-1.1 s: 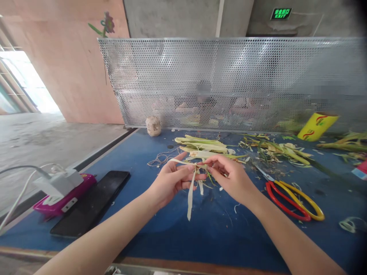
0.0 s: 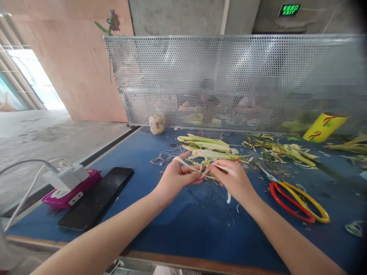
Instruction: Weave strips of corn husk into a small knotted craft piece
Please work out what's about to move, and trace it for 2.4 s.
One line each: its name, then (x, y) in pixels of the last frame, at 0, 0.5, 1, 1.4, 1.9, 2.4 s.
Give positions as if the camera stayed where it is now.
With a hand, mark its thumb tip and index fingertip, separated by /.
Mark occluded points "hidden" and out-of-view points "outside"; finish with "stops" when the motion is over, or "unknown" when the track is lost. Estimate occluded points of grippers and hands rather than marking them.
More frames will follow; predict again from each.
left hand: (204, 174)/(190, 154) (199, 167)/(190, 152) (199, 172)/(187, 151) (202, 177)/(193, 154) (208, 189)/(200, 163) (206, 173)/(199, 167)
right hand: (207, 166)/(210, 175) (211, 159)/(217, 173) (206, 172)/(210, 184) (209, 177)/(198, 185) (214, 164)/(203, 169) (206, 179)/(202, 170)

